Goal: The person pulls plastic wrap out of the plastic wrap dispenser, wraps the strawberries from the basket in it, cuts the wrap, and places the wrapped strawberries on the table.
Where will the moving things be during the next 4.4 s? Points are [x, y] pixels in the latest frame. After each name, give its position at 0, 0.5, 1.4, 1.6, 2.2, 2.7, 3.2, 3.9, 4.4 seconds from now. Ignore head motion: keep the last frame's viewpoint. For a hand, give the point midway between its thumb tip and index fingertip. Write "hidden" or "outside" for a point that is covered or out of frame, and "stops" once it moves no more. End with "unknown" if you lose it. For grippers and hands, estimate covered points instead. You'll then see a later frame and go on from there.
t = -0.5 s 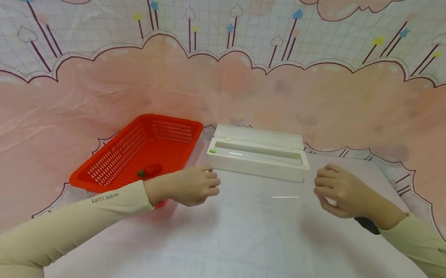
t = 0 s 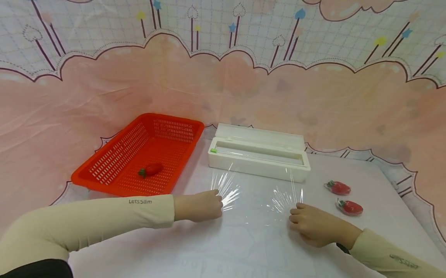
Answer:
red strawberry: [152, 169] [152, 169] [152, 169] [152, 169] [152, 169] [152, 169] [156, 165] [164, 161] [166, 157]
left hand: [207, 212] [206, 214] [201, 207] [201, 190] [157, 156] [150, 163] [150, 167] [158, 164] [162, 159]

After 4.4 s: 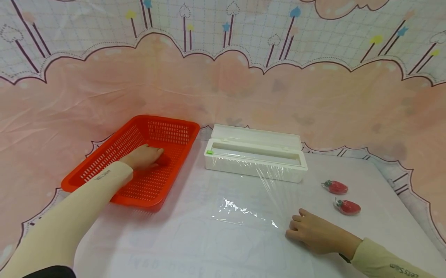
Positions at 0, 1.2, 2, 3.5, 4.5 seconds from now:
red strawberry: [161, 160] [165, 164] [164, 149] [231, 154] [259, 201]
clear plastic wrap sheet: [252, 195] [252, 195] [252, 194] [252, 195] [264, 192]
left hand: [157, 162] [161, 166] [160, 151] [223, 155] [249, 197]

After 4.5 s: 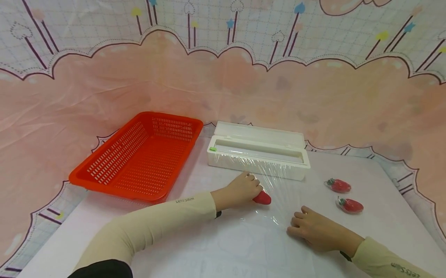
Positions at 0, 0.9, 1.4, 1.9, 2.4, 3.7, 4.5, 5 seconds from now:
clear plastic wrap sheet: [266, 189] [264, 192] [260, 191] [255, 191] [255, 191] [256, 185] [262, 183] [259, 180]
left hand: [251, 194] [249, 202] [242, 198] [210, 204] [201, 203] [205, 187] [250, 198] [247, 196]
right hand: [287, 238] [288, 238] [289, 237] [290, 238] [290, 236] [294, 204] [288, 200] [258, 203]

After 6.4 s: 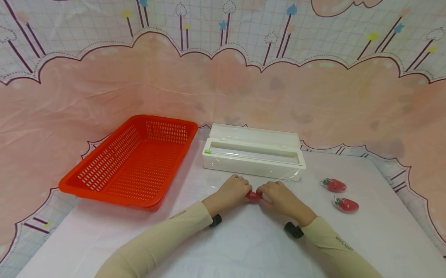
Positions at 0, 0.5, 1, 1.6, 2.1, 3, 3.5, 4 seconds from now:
red strawberry: [253, 196] [256, 192] [258, 189] [257, 187] [257, 185] [256, 181] stops
clear plastic wrap sheet: [254, 178] [257, 175] [257, 172] stops
left hand: [244, 196] [247, 193] [248, 185] [247, 187] [246, 184] [246, 181] stops
right hand: [254, 198] [256, 191] [258, 187] [253, 187] [256, 187] [254, 183] stops

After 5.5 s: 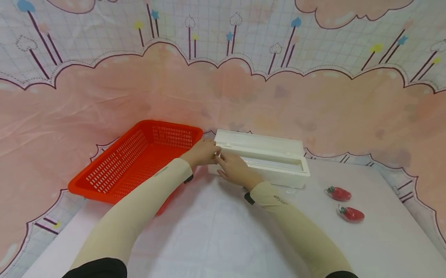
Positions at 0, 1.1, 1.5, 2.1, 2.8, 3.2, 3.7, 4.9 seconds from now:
right hand: [211, 164] [214, 162] [220, 160] [222, 159] [233, 160] [245, 161] [259, 163] [291, 170]

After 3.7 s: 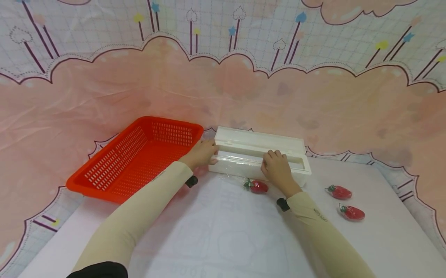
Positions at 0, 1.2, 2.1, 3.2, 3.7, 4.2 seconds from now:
red strawberry: [258, 186] [258, 186] [258, 186] [259, 187] [261, 188] [260, 202]
clear plastic wrap sheet: [255, 177] [255, 177] [255, 177] [262, 179] [264, 179] [263, 192]
left hand: [213, 160] [213, 160] [213, 159] [245, 180] [253, 182] [249, 199]
right hand: [260, 161] [293, 168] [301, 170] [268, 187] [261, 188] [262, 202]

